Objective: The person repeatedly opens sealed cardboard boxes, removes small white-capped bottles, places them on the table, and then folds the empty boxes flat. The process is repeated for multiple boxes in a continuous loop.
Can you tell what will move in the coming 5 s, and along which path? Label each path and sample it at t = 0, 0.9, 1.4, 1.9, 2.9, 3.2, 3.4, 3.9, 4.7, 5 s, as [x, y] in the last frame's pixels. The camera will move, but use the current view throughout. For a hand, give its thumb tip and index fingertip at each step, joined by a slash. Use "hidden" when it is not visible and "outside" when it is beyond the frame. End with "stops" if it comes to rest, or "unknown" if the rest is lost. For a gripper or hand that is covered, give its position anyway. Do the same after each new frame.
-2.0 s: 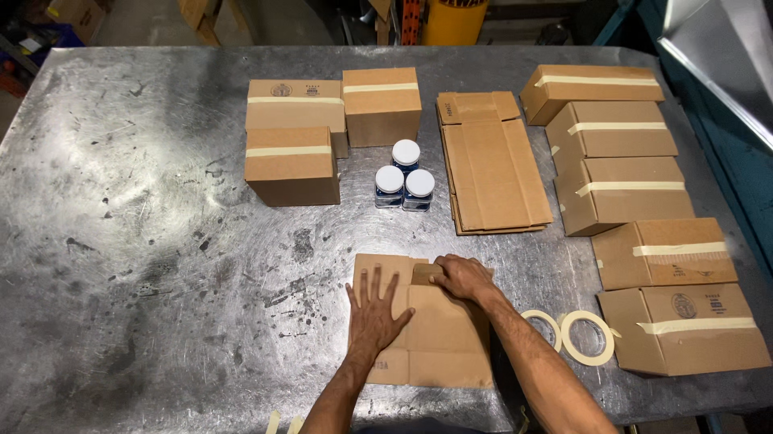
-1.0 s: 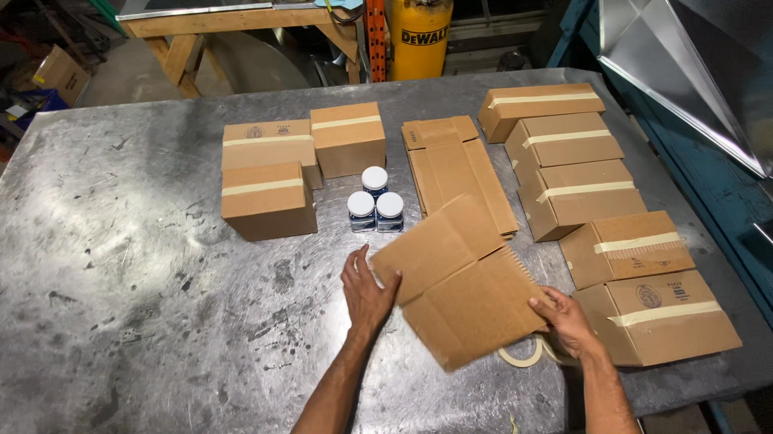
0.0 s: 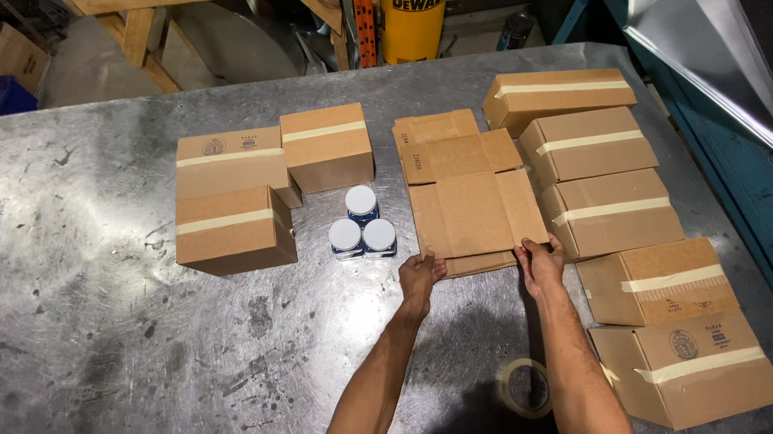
small cardboard box: [234, 229] [234, 229] [234, 229] [228, 238] [372, 371] [372, 368] [375, 364] [374, 362] [371, 376] [375, 375]
strip of masking tape: [225, 221] [225, 221] [225, 221] [218, 231] [368, 376] [367, 375] [370, 369] [367, 374] stops
left hand: [431, 254]/[432, 257] [365, 308]/[366, 300] [232, 281]/[229, 274] [224, 275]/[189, 255] [329, 402]/[319, 380] [334, 394]/[320, 362] [318, 386]/[323, 365] [314, 378]/[322, 367] [295, 377]/[300, 374] [295, 384]/[301, 358]
right hand: [523, 240]/[543, 235] [495, 266]/[512, 261] [321, 269]/[325, 248] [252, 273]/[274, 230] [412, 404]/[424, 364] [413, 407]/[420, 366] [421, 396]/[415, 374] [417, 399]/[422, 372] outside/[368, 421] outside/[369, 421]

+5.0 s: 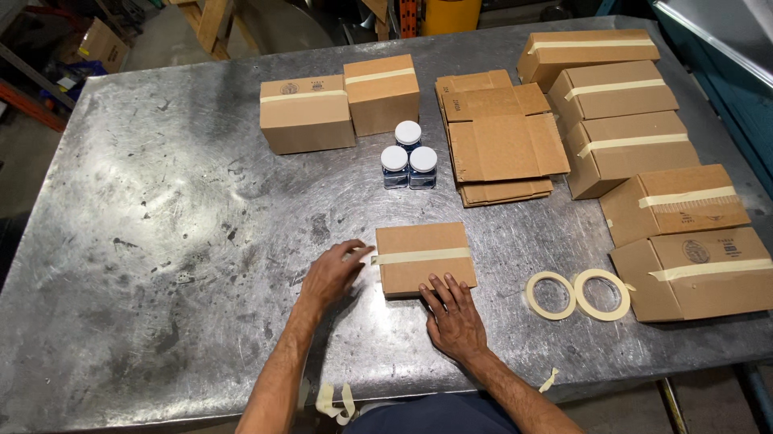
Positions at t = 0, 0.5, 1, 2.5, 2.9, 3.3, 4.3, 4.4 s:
strip of masking tape: [422, 256] [427, 253] [470, 206] [373, 164] [287, 253] [300, 339] [330, 392] [331, 393]
left hand: [360, 263]/[365, 241] [385, 233]/[397, 235] [474, 174]/[469, 168] [349, 138]/[347, 136] [282, 230]/[290, 223] [279, 340]/[284, 339] [339, 388]/[345, 382] [342, 387]/[346, 383]

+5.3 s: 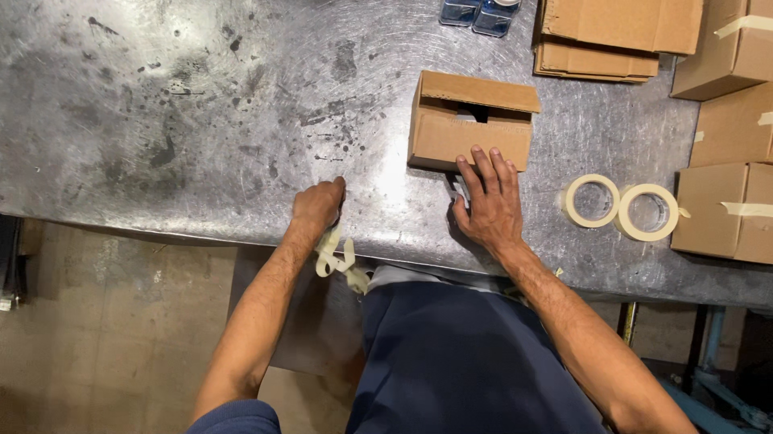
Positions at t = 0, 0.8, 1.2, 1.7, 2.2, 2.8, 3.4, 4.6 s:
small cardboard box: [472, 123] [466, 126] [463, 134] [466, 126] [461, 128] [459, 133] [454, 135] [457, 119]
white-capped blue bottle: hidden [460, 128] [460, 128] [460, 128] [460, 128] [457, 128] outside outside
left hand: [338, 214]/[337, 190] [433, 151]/[432, 143] [461, 141]/[440, 90] [387, 129]/[361, 80] [441, 187]/[441, 162] [446, 154]/[458, 112] [462, 31]/outside outside
right hand: [460, 192]/[459, 155] [501, 170]/[508, 161] [491, 160]/[498, 146] [549, 153]/[584, 110] [524, 117]/[516, 73] [516, 114]/[511, 78] [515, 116]/[509, 76] [520, 105]/[520, 61]

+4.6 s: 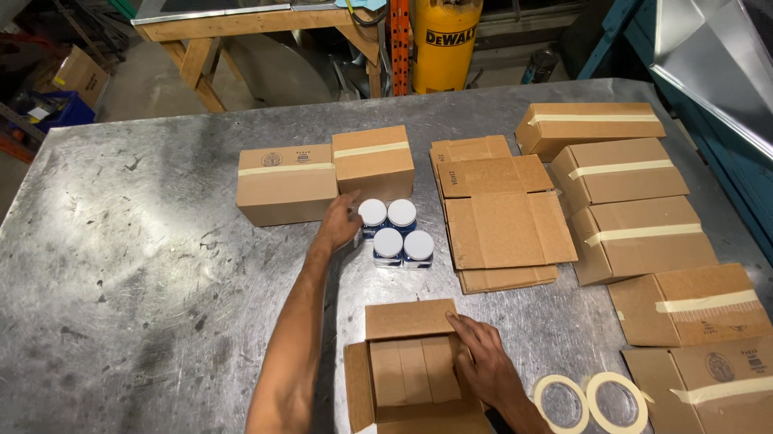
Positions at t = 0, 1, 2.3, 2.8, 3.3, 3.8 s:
small cardboard box: [414, 368] [419, 370] [421, 373] [434, 358] [426, 400] [428, 415]
strip of masking tape: hidden hidden hidden [420, 276] [426, 389] [428, 409]
left hand: [360, 223]/[359, 192] [348, 376]/[353, 359] [346, 387]/[338, 359] [336, 398]/[337, 395] [343, 428]/[348, 424] [331, 411]/[342, 403]
right hand: [464, 347]/[451, 313] [484, 355]/[488, 318] [498, 361]/[489, 351] [527, 375]/[531, 369] [495, 406]/[493, 405] [503, 393]/[495, 381]

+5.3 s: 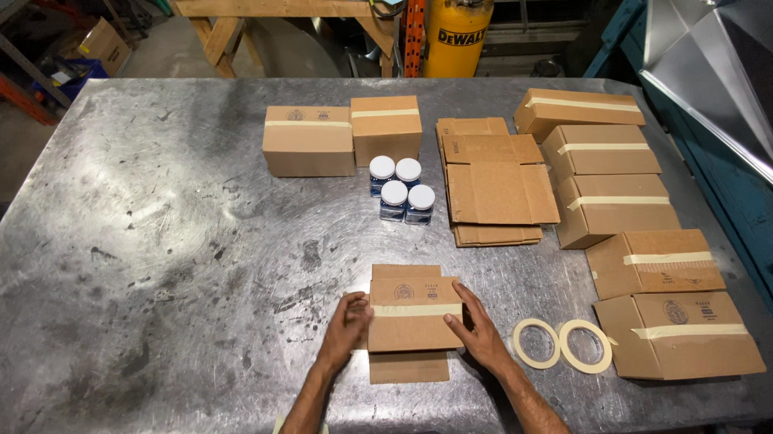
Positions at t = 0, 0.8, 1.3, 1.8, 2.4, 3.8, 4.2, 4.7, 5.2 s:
strip of masking tape: [417, 310] [417, 311] [416, 310] [411, 311] [416, 309] [516, 209] [376, 235] [305, 314] [284, 400]
left hand: [363, 310]/[363, 297] [375, 325]/[369, 306] [369, 308]/[370, 312] [351, 307]/[354, 302] [360, 307]/[373, 302] [471, 165]/[483, 160] [364, 195]/[372, 166] [299, 295]/[310, 281] [286, 389]/[286, 397]
right hand: [448, 317]/[454, 284] [427, 370]/[421, 341] [429, 367]/[422, 339] [430, 368]/[423, 339] [425, 367]/[420, 338] [424, 368]/[411, 342] stops

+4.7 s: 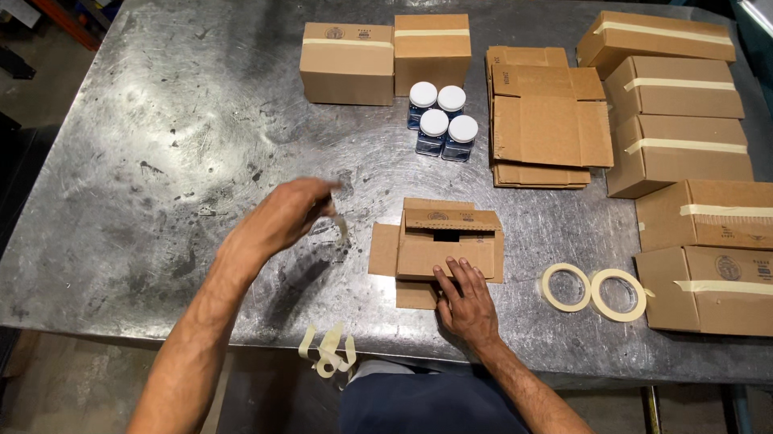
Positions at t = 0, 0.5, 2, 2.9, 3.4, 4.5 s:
strip of masking tape: [339, 225] [316, 303] [332, 349] [332, 350] hidden hidden
left hand: [334, 208]/[346, 196] [319, 294]/[318, 302] [342, 341]/[348, 319] [344, 335]/[338, 299] [402, 255]/[396, 248] [434, 314]/[440, 276]
right hand: [445, 293]/[433, 269] [445, 292]/[434, 269] [448, 292]/[437, 268] [448, 293]/[437, 271] [454, 278]/[445, 263] [447, 265]/[475, 235]

